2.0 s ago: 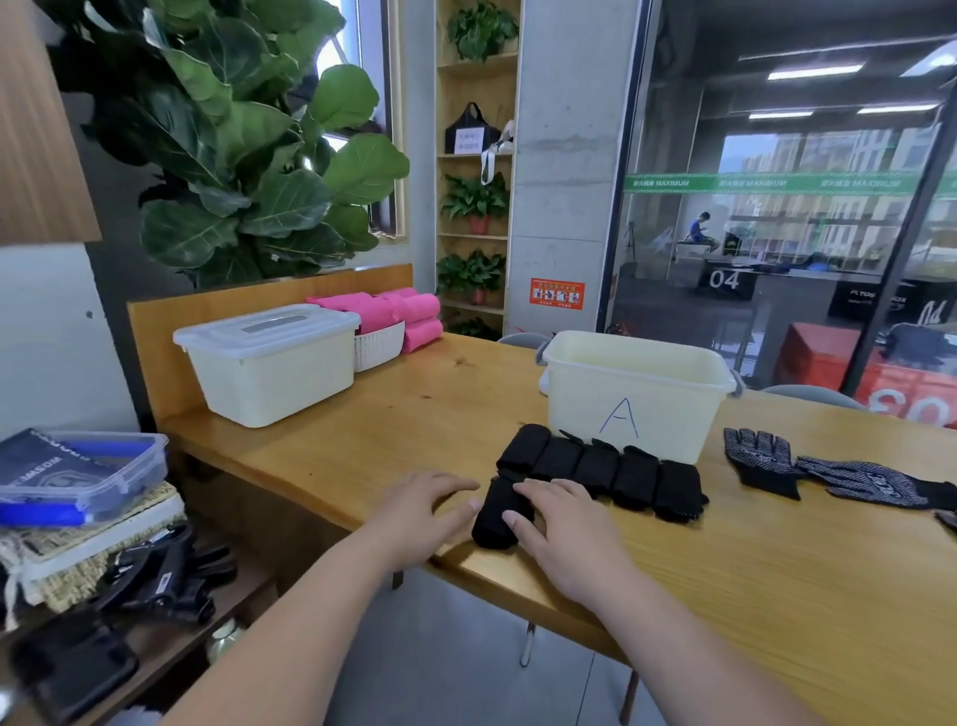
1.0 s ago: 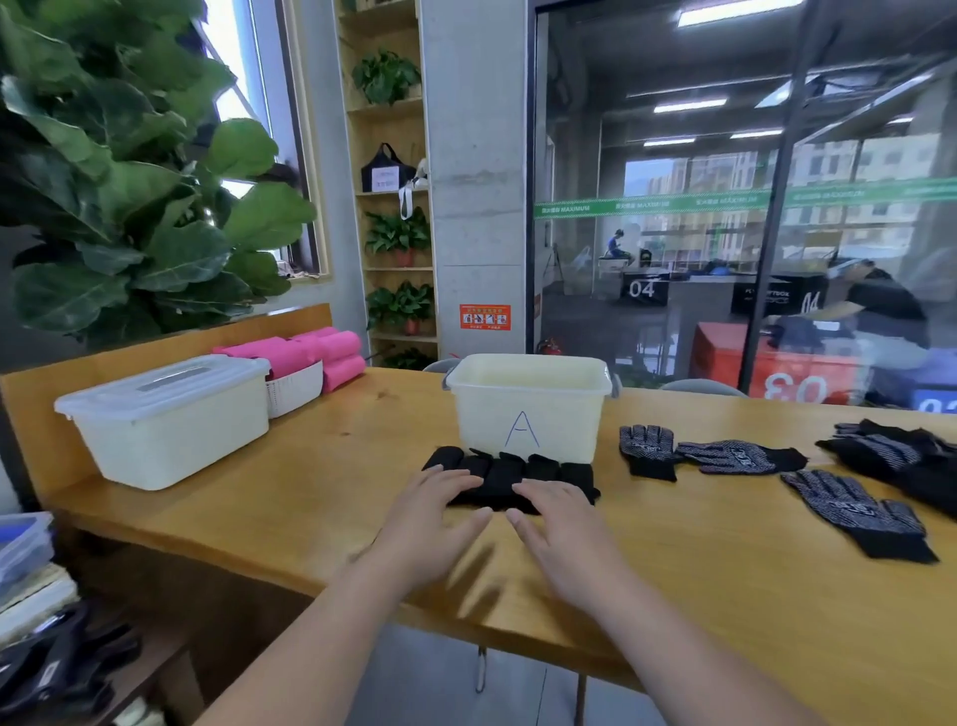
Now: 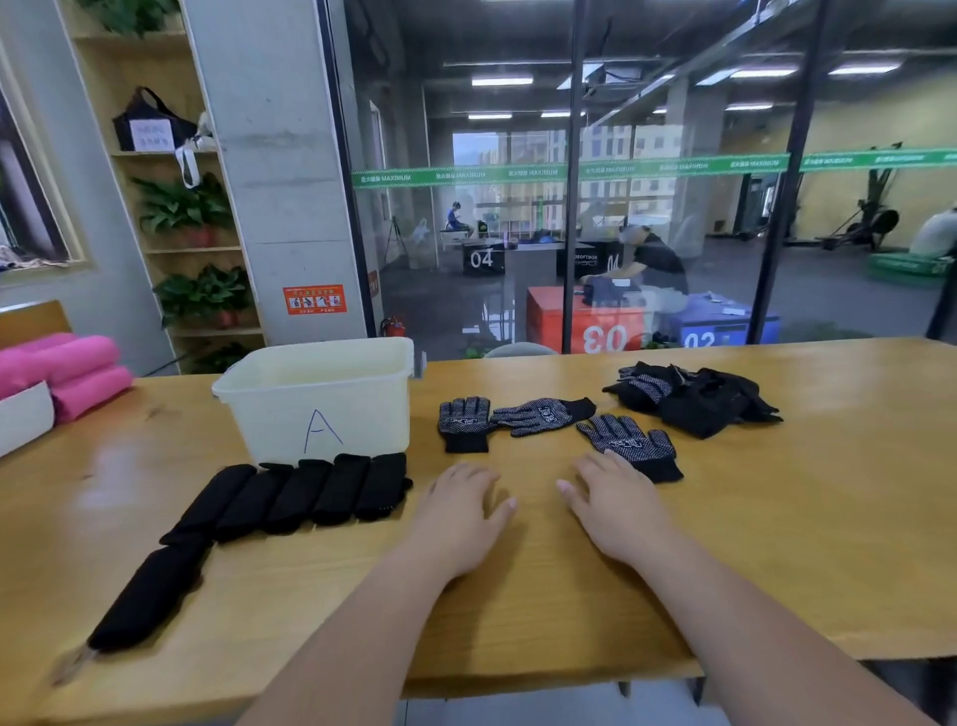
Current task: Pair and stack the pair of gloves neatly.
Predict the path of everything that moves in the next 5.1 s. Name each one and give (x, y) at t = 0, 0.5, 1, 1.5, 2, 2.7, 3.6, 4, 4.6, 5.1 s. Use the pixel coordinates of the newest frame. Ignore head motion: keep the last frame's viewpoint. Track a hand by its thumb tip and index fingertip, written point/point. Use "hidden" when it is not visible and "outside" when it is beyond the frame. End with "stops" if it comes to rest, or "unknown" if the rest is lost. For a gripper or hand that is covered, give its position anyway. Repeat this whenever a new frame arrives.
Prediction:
black dotted glove: (465, 422) (465, 422) (460, 433) (491, 446) (491, 436) (526, 442) (525, 442) (521, 440) (519, 440) (511, 441)
black dotted glove: (634, 445) (634, 445) (634, 445) (638, 438) (594, 415) (616, 397) stops
black dotted glove: (706, 406) (706, 406) (706, 406) (706, 406) (706, 406) (706, 406) (676, 424) (674, 420) (610, 347) (582, 434)
left hand: (515, 494)/(498, 465) (509, 472)/(479, 443) (500, 468)/(484, 466) (530, 484)/(522, 481) (528, 478)/(519, 459) (586, 481)/(573, 465) (587, 483)/(574, 460) (588, 480)/(573, 463) (578, 481)/(566, 475) (572, 481)/(558, 481)
right hand: (560, 477)/(573, 457) (533, 458)/(549, 433) (539, 448)/(552, 430) (574, 449)/(589, 454) (558, 462)/(565, 436) (657, 451)/(666, 435) (651, 448)/(641, 442) (644, 455)/(632, 446) (662, 355)/(656, 327) (610, 468)/(597, 447)

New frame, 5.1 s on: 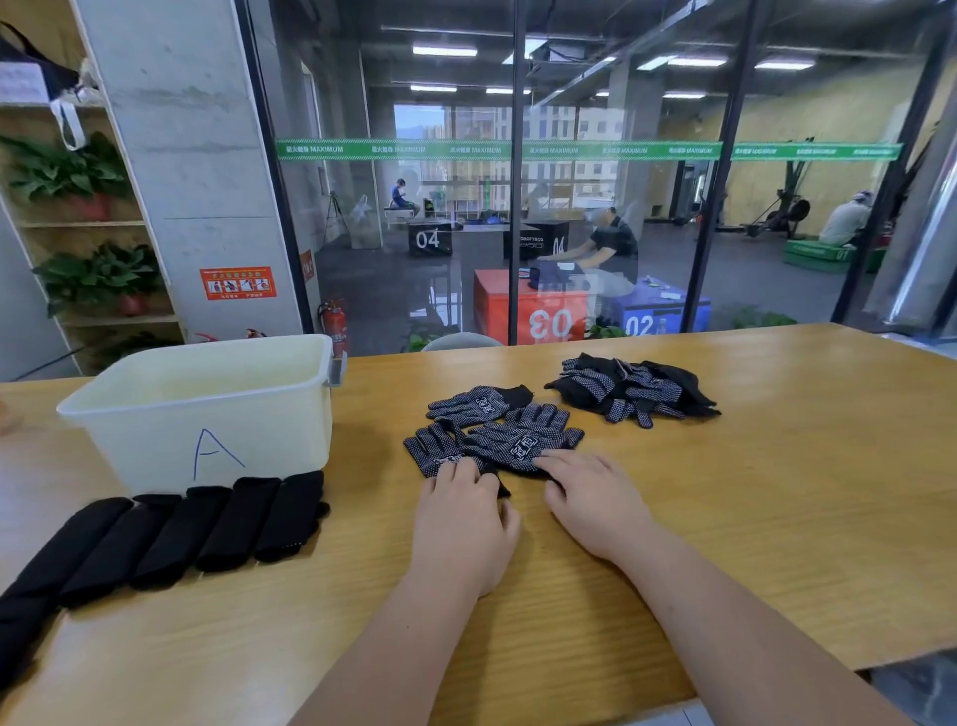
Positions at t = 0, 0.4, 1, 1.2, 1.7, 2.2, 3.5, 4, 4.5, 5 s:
black dotted glove: (446, 449) (453, 458) (458, 451) (459, 448) (454, 450) (404, 463) (414, 483) (400, 478) (395, 466) (384, 459)
black dotted glove: (520, 443) (520, 426) (429, 420) stops
black dotted glove: hidden hidden hidden hidden (645, 394) (597, 410) (530, 440) (515, 444) (489, 442) (457, 502)
black dotted glove: hidden hidden hidden hidden hidden (544, 395) (495, 419) stops
heap of black dotted gloves: (631, 389) (631, 389) (630, 383) (629, 382) (596, 392) (540, 391) (523, 399) stops
left hand: (509, 498)/(495, 496) (532, 508)/(522, 489) (541, 508)/(529, 454) (540, 507)/(527, 449) (540, 507)/(516, 452) (505, 484)/(473, 468) (464, 527)/(466, 495) (430, 512)/(429, 509) (431, 515)/(424, 514) (422, 503)/(408, 472)
right hand: (550, 478)/(537, 454) (527, 464)/(524, 428) (581, 409)/(596, 379) (582, 396)/(607, 366) (574, 413)/(585, 402) (548, 438)/(558, 412) (504, 483)/(499, 473) (530, 440)/(504, 422) (540, 418)/(519, 414) (468, 511)/(488, 537)

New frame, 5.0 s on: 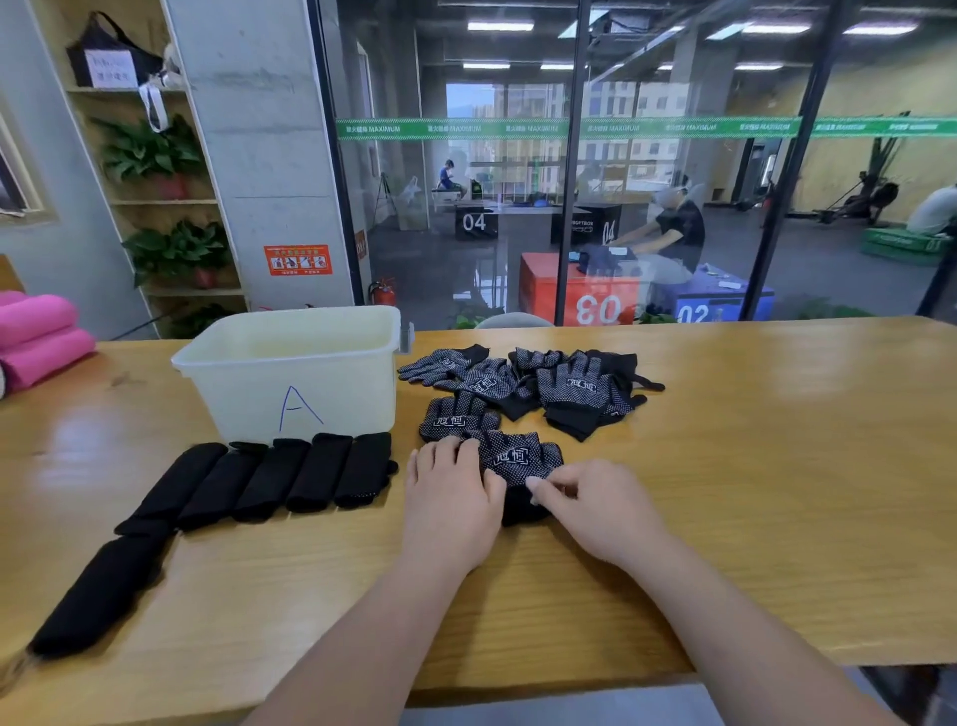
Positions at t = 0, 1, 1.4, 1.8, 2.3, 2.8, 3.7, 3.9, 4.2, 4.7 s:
black dotted glove: (519, 469) (522, 478) (535, 481) (522, 479) (515, 489) (517, 479) (520, 512) (520, 529) (523, 529) (531, 519)
black dotted glove: (577, 394) (577, 394) (587, 406) (609, 488) (632, 524) (652, 531) (648, 518) (654, 529) (647, 539) (643, 513)
left hand: (487, 466)/(472, 438) (489, 460)/(461, 430) (532, 486)/(523, 473) (543, 504)/(532, 509) (524, 529)/(523, 521) (517, 374)/(516, 398) (526, 536)/(525, 524) (527, 537)/(524, 495) (533, 499)/(515, 456) (558, 489)/(521, 447)
right hand: (532, 477)/(549, 503) (574, 438)/(575, 417) (605, 411)/(605, 441) (595, 478)/(632, 512) (622, 488)/(623, 520) (629, 480)/(622, 521) (603, 514)/(598, 490) (609, 503)/(611, 500) (599, 499)/(609, 465) (581, 482)/(607, 444)

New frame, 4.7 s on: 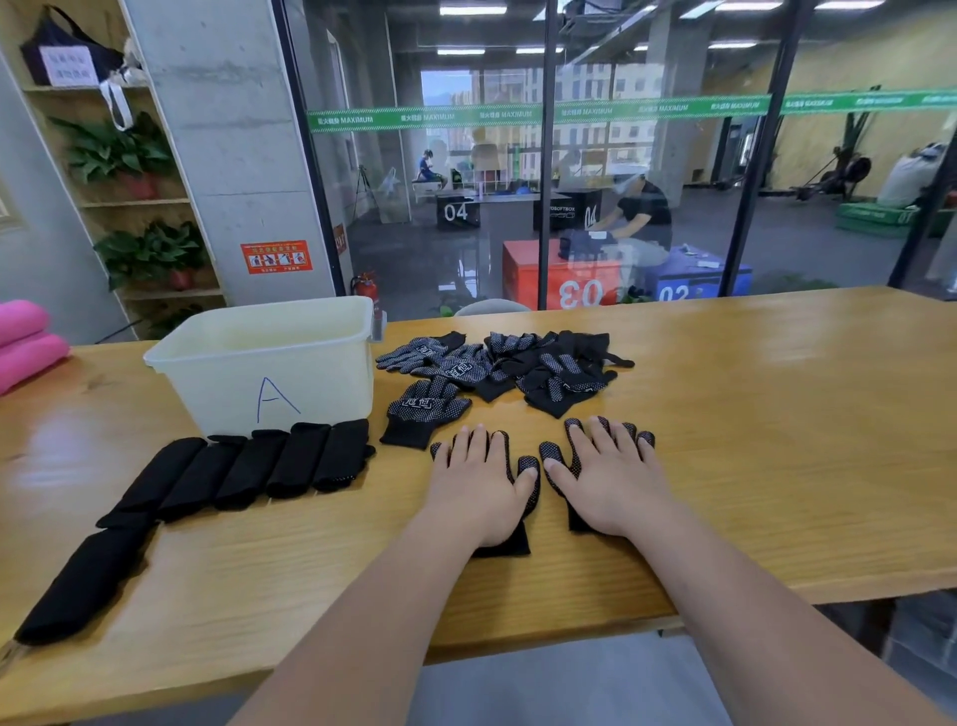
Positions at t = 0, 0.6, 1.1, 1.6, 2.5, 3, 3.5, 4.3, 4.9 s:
black dotted glove: (505, 494) (507, 516) (495, 506) (470, 494) (545, 508) (553, 480) (627, 391) (619, 385) (583, 452)
black dotted glove: (592, 473) (602, 506) (613, 516) (614, 510) (618, 523) stops
left hand: (528, 463)/(494, 426) (534, 486)/(502, 440) (507, 493)/(510, 466) (481, 525)/(474, 515) (543, 473)/(542, 481) (525, 476)/(515, 450) (547, 507)/(549, 465) (554, 518)/(543, 481) (576, 521)/(548, 485)
right hand: (550, 455)/(575, 419) (553, 483)/(573, 438) (581, 490)/(574, 492) (579, 508)/(564, 492) (574, 512)/(574, 513) (595, 460)/(589, 451) (644, 335)/(628, 313) (604, 398)/(590, 386) (599, 485)/(593, 473)

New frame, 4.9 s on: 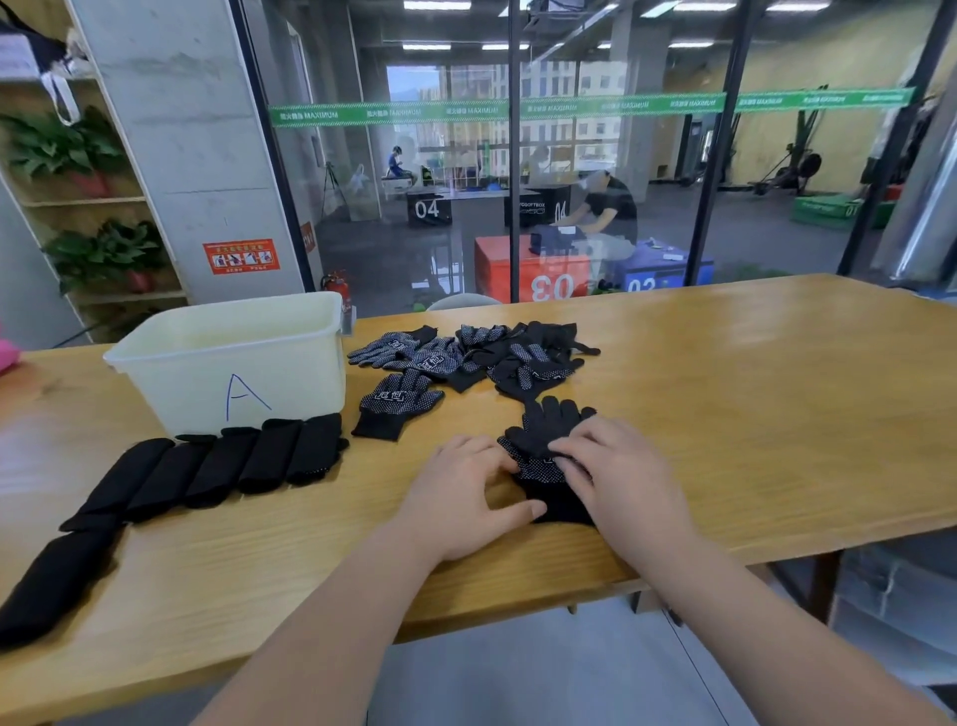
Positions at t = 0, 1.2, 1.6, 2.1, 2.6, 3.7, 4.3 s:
black dotted glove: (550, 434) (548, 461) (534, 469) (503, 473) (509, 456) (500, 448) (502, 451)
black dotted glove: (550, 482) (550, 482) (550, 482) (550, 482) (461, 450) (438, 482) (440, 513)
left hand: (544, 499)/(518, 467) (544, 495)/(511, 440) (541, 498)/(498, 433) (464, 440)/(464, 422) (495, 460)/(475, 430) (488, 497)/(481, 493) (479, 484)/(479, 473)
right hand: (565, 464)/(559, 453) (562, 471)/(554, 439) (528, 433)/(539, 404) (475, 443)/(490, 408) (510, 468)/(516, 425) (510, 506)/(513, 489) (513, 497)/(519, 476)

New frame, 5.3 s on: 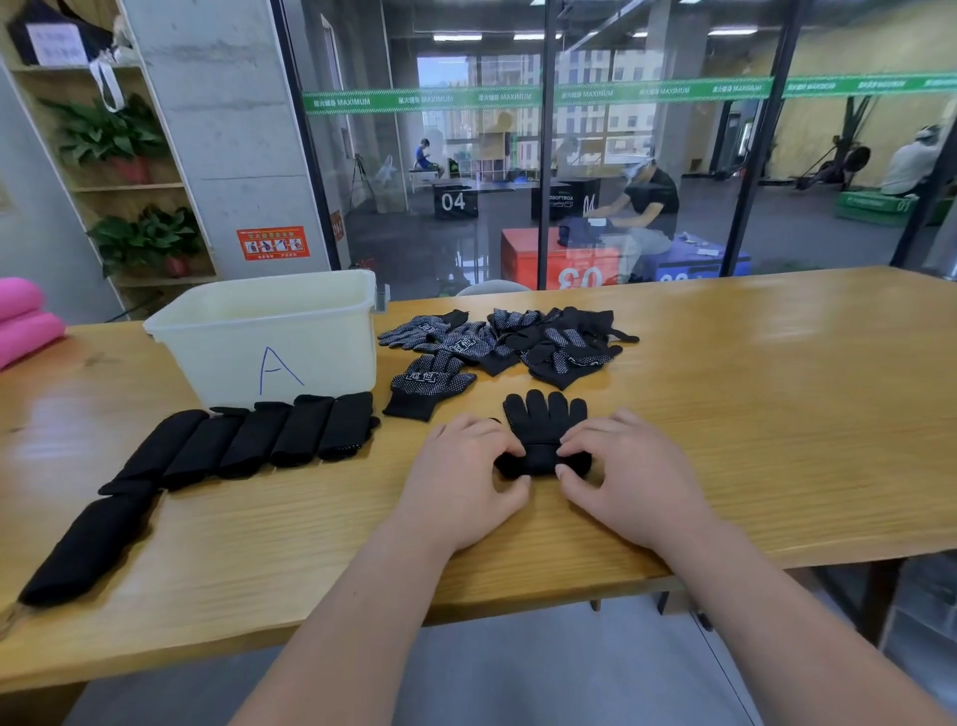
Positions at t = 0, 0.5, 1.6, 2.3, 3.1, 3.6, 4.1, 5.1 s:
black dotted glove: (541, 437) (539, 435) (543, 443) (544, 445) (536, 467) (534, 468) (483, 485) (176, 552)
black dotted glove: (541, 451) (538, 444) (537, 445) (538, 442) (538, 464) (537, 464) (443, 545) outside
left hand: (530, 470)/(526, 446) (519, 457)/(520, 433) (526, 462)/(523, 427) (510, 434)/(513, 410) (528, 451)/(518, 422) (528, 452)/(514, 422) (437, 475)/(429, 433) (113, 531)/(116, 485)
right hand: (562, 467)/(562, 456) (578, 457)/(566, 444) (575, 462)/(561, 435) (579, 433)/(577, 418) (558, 456)/(562, 453) (550, 458)/(531, 419) (491, 495)/(476, 447) (160, 563)/(180, 495)

